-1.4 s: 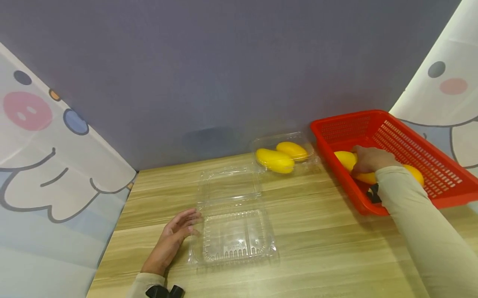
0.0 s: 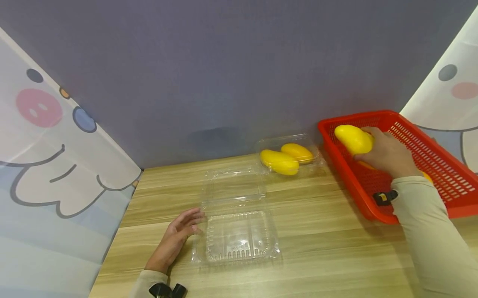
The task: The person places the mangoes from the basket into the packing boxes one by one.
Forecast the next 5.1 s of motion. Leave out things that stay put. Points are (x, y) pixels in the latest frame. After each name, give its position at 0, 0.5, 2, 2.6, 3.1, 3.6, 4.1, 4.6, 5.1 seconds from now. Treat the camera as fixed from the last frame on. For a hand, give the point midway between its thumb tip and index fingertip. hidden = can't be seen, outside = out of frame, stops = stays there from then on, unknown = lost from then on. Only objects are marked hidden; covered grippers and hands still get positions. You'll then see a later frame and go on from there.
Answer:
large yellow mango: (355, 140) (360, 126) (353, 140) (316, 156) (294, 170) (281, 179) (264, 197) (239, 218) (230, 230)
right hand: (364, 142) (368, 126) (359, 140) (321, 158) (301, 173) (289, 183) (271, 201) (246, 215) (234, 227)

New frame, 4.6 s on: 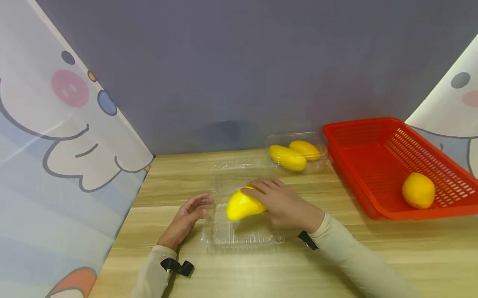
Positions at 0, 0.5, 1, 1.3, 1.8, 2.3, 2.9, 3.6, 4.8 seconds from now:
large yellow mango: (247, 204) (237, 216) (237, 217) (237, 216) (239, 215) (232, 221) (229, 221) (232, 220) (233, 218)
right hand: (253, 203) (241, 214) (242, 214) (242, 215) (248, 213) (240, 217) (238, 215) (243, 212) (282, 187)

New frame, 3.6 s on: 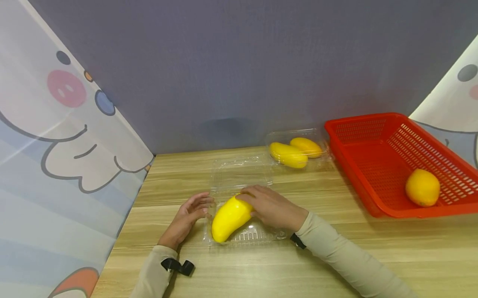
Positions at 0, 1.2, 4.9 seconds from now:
right hand: (242, 210) (280, 185) unknown

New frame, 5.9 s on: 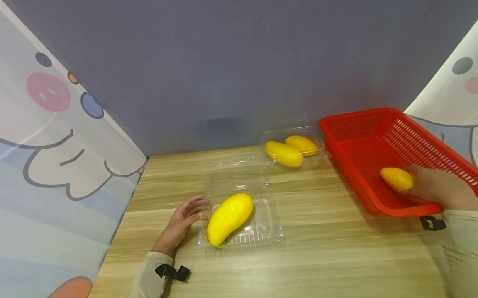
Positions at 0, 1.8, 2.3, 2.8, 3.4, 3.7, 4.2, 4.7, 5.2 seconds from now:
small orange-yellow mango: (398, 179) hidden hidden (391, 178) (390, 167) (387, 163) (385, 159) (376, 159) (357, 164)

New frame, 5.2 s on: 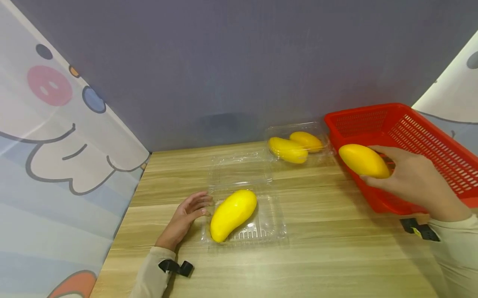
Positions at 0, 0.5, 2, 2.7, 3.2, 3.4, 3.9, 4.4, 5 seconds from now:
small orange-yellow mango: (364, 162) (342, 166) (279, 200) (259, 223) stops
right hand: (371, 166) (349, 170) (284, 203) (264, 219) (262, 224) (260, 224) (262, 221) (265, 220) (277, 182)

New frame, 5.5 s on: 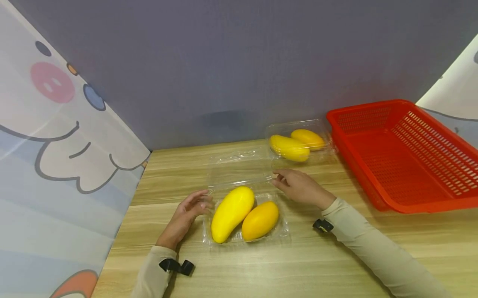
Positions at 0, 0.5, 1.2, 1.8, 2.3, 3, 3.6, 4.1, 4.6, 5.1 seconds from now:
large yellow mango: (232, 213) (232, 213) (232, 213) (232, 213) (232, 213) (232, 191) (233, 188) (233, 188) (229, 189) (228, 187)
small orange-yellow mango: (261, 221) (261, 221) (261, 221) (261, 221) (261, 221) (256, 200) (257, 197) (257, 196) (254, 194) (253, 190)
clear plastic clamshell box: (244, 199) (243, 198) (242, 196) (242, 208) (242, 211) (241, 193) (243, 190) (242, 189) (239, 188) (237, 186)
left hand: (204, 201) (203, 200) (203, 200) (203, 199) (200, 197) (199, 197) (199, 202) (202, 211) (202, 216) (204, 214)
right hand: (273, 178) (273, 177) (272, 174) (272, 184) (255, 209) (251, 202) (255, 196) (266, 186) (266, 184) (271, 176)

